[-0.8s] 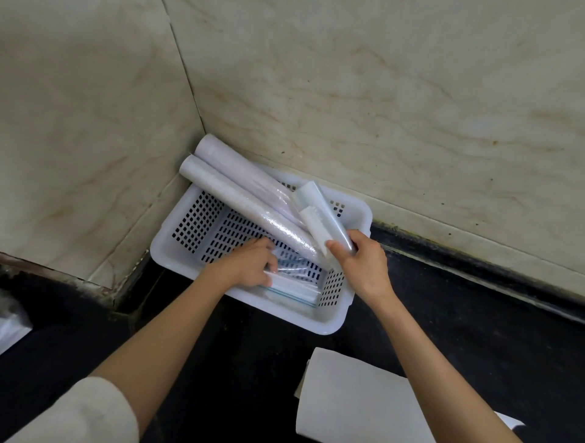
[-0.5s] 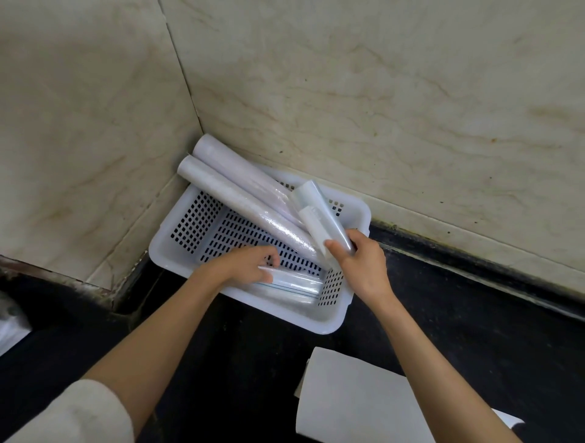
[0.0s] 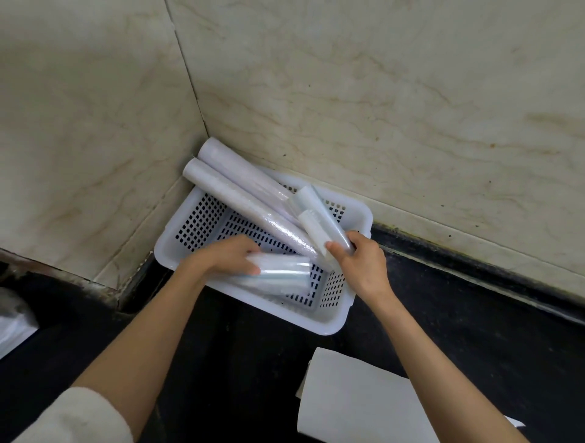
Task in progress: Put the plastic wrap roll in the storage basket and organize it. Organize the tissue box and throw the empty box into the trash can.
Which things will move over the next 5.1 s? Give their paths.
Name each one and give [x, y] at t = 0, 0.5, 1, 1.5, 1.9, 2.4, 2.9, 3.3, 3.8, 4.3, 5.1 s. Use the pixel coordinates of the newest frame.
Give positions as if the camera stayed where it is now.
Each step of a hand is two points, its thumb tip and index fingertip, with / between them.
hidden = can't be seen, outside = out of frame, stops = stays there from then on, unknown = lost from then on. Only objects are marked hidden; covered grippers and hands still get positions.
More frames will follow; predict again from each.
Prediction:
pair of short white plastic rolls: [323, 227] [286, 257] [275, 279] [289, 295] hidden hidden hidden hidden hidden hidden hidden
bundle of clear zip bags with blue stripe: [270, 273] [236, 217] [243, 237] [288, 278] [284, 285] [280, 273] stops
soft white tissue pack: [14, 326] [14, 326] [14, 326] [14, 326] [14, 326] [14, 326] [14, 326] [14, 326] outside outside outside
left hand: [258, 270]/[258, 270] [224, 215]/[223, 204] [235, 236]/[232, 229] [279, 272]/[279, 266] [279, 276]/[272, 259] [237, 288]/[238, 250] outside outside outside outside outside
right hand: [328, 239]/[330, 241] [296, 266]/[295, 252] [295, 279]/[290, 271] [326, 265]/[310, 245] [309, 284]/[302, 277] [278, 291]/[276, 253] [32, 381]/[27, 326] [19, 324]/[39, 304] [10, 309]/[15, 317] outside outside

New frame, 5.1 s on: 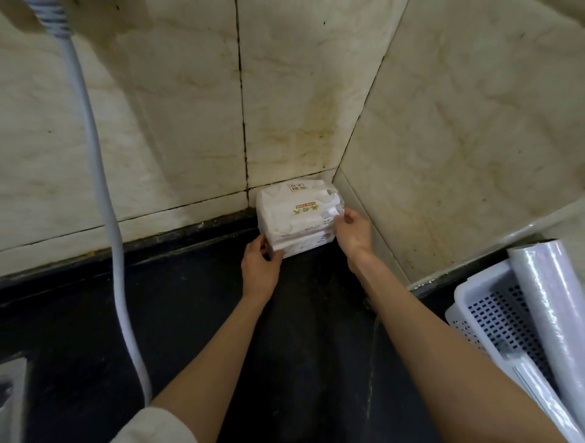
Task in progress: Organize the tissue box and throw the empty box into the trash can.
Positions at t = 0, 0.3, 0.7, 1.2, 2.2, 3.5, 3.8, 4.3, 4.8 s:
left hand: [282, 249]/[266, 232] [291, 273]/[275, 247] outside/[436, 400] outside outside unknown
right hand: [338, 219]/[329, 211] [358, 259]/[365, 243] outside outside outside unknown

